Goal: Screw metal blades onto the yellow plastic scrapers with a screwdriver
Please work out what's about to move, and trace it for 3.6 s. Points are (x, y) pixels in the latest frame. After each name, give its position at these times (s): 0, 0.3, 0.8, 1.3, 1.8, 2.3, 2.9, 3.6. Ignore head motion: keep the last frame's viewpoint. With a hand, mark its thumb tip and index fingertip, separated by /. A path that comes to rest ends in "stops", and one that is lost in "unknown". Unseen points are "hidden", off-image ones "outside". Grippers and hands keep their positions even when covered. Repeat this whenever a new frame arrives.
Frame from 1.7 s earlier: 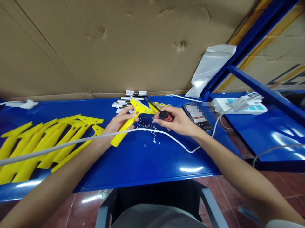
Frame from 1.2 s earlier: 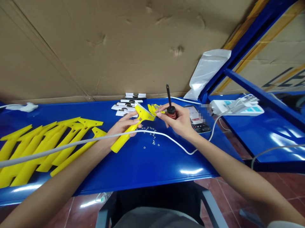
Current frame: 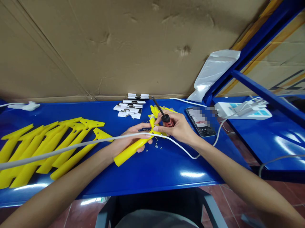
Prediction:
yellow plastic scraper: (138, 144) (138, 144) (136, 138) (126, 127) (129, 128) (131, 130) stops
red and black screwdriver: (165, 117) (164, 117) (173, 109) (167, 103) (206, 91) (208, 101) (189, 112) (188, 113)
left hand: (153, 136)/(156, 128) (154, 136)/(156, 128) (147, 129)/(148, 119) (134, 118)/(132, 107) (138, 118)/(135, 108) (140, 120)/(141, 111) (141, 121)/(140, 112) (142, 122)/(141, 114)
right hand: (152, 129)/(157, 125) (151, 130)/(158, 125) (160, 114)/(164, 111) (165, 111)/(168, 99) (201, 96)/(227, 80) (195, 111)/(230, 89) (183, 116)/(213, 97) (180, 120)/(214, 101)

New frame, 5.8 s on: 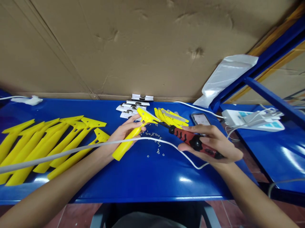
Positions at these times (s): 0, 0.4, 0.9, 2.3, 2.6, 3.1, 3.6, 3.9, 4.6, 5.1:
red and black screwdriver: (189, 134) (191, 132) (192, 123) (186, 120) (183, 121) (184, 122) (188, 121) (185, 122) stops

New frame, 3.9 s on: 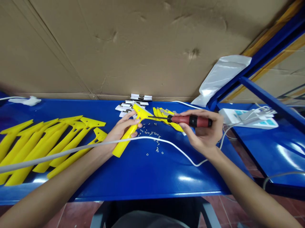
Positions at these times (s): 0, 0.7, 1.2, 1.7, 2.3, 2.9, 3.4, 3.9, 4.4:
right hand: (177, 127)/(198, 115) (177, 127)/(197, 116) (177, 128)/(198, 116) (175, 128)/(194, 116) (181, 121)/(195, 114) (181, 122)/(197, 112) (181, 124)/(194, 112) (178, 125)/(189, 114) (178, 124)/(191, 113)

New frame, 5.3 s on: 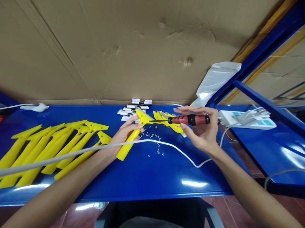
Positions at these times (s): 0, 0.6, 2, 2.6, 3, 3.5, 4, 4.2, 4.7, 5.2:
yellow plastic scraper: (134, 135) (133, 134) (135, 137) (137, 137) (138, 139) (139, 141) stops
red and black screwdriver: (182, 120) (183, 119) (182, 125) (193, 112) (190, 113) (185, 119) (183, 130) (181, 136) (178, 143) (179, 148)
left hand: (143, 126)/(141, 115) (142, 126)/(140, 114) (144, 128)/(142, 118) (146, 129)/(143, 119) (148, 131)/(145, 121) (149, 131)/(147, 122) (148, 132)/(147, 121) (148, 131)/(147, 122) (149, 131)/(148, 122) (150, 132)/(149, 124)
right hand: (180, 127)/(194, 114) (181, 125)/(197, 114) (174, 131)/(194, 120) (198, 109)/(208, 106) (195, 111)/(205, 108) (186, 119)/(201, 113) (176, 135)/(201, 130) (174, 141)/(188, 143) (175, 146)/(183, 159) (177, 150)/(177, 158)

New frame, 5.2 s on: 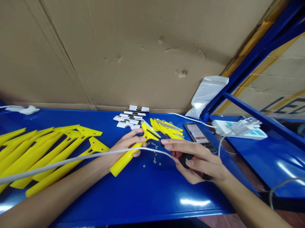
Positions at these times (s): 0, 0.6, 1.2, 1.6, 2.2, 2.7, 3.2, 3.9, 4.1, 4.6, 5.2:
red and black screwdriver: (177, 154) (175, 124) (159, 105) (165, 106) (163, 105) (162, 105) (163, 107) stops
left hand: (147, 139)/(146, 130) (145, 136)/(143, 129) (147, 139)/(143, 132) (146, 139)/(142, 132) (146, 138)/(143, 132) (144, 136)/(141, 130) stops
right hand: (176, 157)/(176, 164) (172, 133)/(185, 117) (152, 118)/(152, 103) (162, 115)/(162, 103) (159, 116)/(158, 105) (158, 117)/(157, 103) (161, 120)/(157, 108) (161, 119)/(157, 104) (163, 120)/(157, 106) (162, 121)/(159, 108) (164, 121)/(163, 109)

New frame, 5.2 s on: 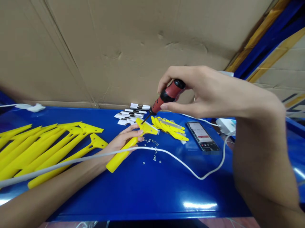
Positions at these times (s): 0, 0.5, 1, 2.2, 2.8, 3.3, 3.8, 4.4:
yellow plastic scraper: (132, 144) (132, 143) (131, 144) (130, 141) (128, 138) (129, 139) (125, 125) (129, 129)
red and black screwdriver: (161, 101) (161, 95) (153, 95) (152, 94) (151, 92) (154, 91) (174, 84) (135, 91)
left hand: (144, 132)/(140, 126) (144, 132)/(138, 126) (144, 129)/(138, 125) (141, 129)/(137, 122) (137, 129)/(136, 118) (139, 132)/(136, 120) (132, 121)/(128, 106) (136, 127)/(135, 109)
right hand: (162, 114)/(160, 101) (160, 108)/(156, 98) (153, 104)/(147, 96) (150, 103)/(150, 88) (146, 102)/(148, 88) (145, 101)/(154, 90) (172, 96)/(185, 93) (156, 107)/(159, 98)

